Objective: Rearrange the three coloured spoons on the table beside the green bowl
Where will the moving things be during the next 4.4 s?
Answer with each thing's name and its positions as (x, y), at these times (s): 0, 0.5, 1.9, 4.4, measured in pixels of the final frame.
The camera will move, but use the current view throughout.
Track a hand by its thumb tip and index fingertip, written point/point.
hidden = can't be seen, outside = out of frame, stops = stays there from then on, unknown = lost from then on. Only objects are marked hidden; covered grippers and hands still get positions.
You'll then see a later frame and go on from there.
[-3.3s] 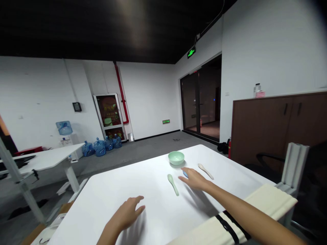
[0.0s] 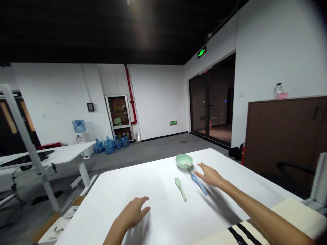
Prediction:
beige spoon: (188, 165) (188, 165) (186, 163) (187, 185)
right hand: (196, 173)/(198, 165) (197, 178)/(198, 169) (187, 164)/(189, 161) unknown

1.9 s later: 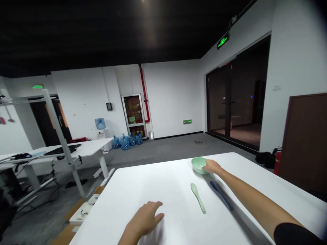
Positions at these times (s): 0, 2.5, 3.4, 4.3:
beige spoon: (203, 167) (209, 200) stops
green spoon: (198, 197) hidden (230, 183) (234, 187)

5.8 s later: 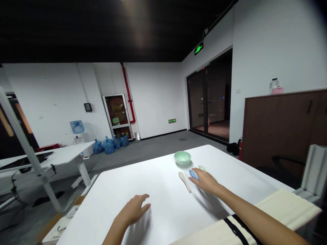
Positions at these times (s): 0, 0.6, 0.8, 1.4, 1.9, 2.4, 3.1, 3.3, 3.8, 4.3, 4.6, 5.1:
beige spoon: (184, 182) (184, 182) (183, 173) (179, 157) (183, 159) (182, 159) (185, 161) (185, 161) (184, 159) (184, 158) (183, 156) (187, 174)
right hand: (190, 177)/(191, 171) (183, 177)/(187, 177) unknown

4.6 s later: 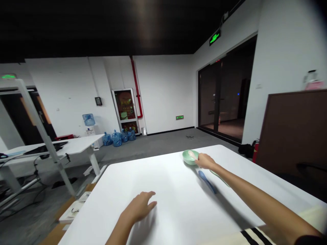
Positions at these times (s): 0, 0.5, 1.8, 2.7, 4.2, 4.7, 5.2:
beige spoon: (194, 157) (198, 177) (199, 180) stops
blue spoon: (206, 181) (206, 181) (201, 173) (183, 183) stops
right hand: (196, 161)/(199, 163) (202, 184)/(202, 182) (200, 177)/(202, 177) (185, 187)/(186, 185) (200, 174)/(202, 168) (200, 185)/(204, 182) (198, 177)/(204, 179)

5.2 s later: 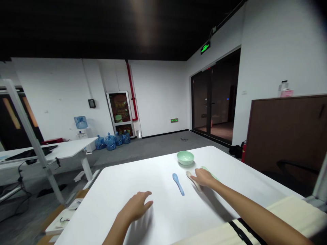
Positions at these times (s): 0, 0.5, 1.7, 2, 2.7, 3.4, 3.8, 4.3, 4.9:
right hand: (192, 176)/(197, 178) (192, 170)/(195, 160) (193, 173)/(196, 164) (193, 173)/(196, 165) (193, 173)/(195, 165) (193, 173)/(195, 166) (193, 173)/(195, 166) (194, 173)/(196, 168) (194, 176)/(198, 175)

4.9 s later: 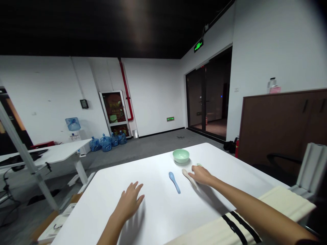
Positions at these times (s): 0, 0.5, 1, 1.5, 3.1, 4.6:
beige spoon: (189, 178) (186, 173) (182, 156) (182, 158) hidden (208, 167)
right hand: (189, 173)/(193, 173) (190, 180)/(193, 179) (182, 156)/(185, 155) (182, 154)/(186, 157) unknown

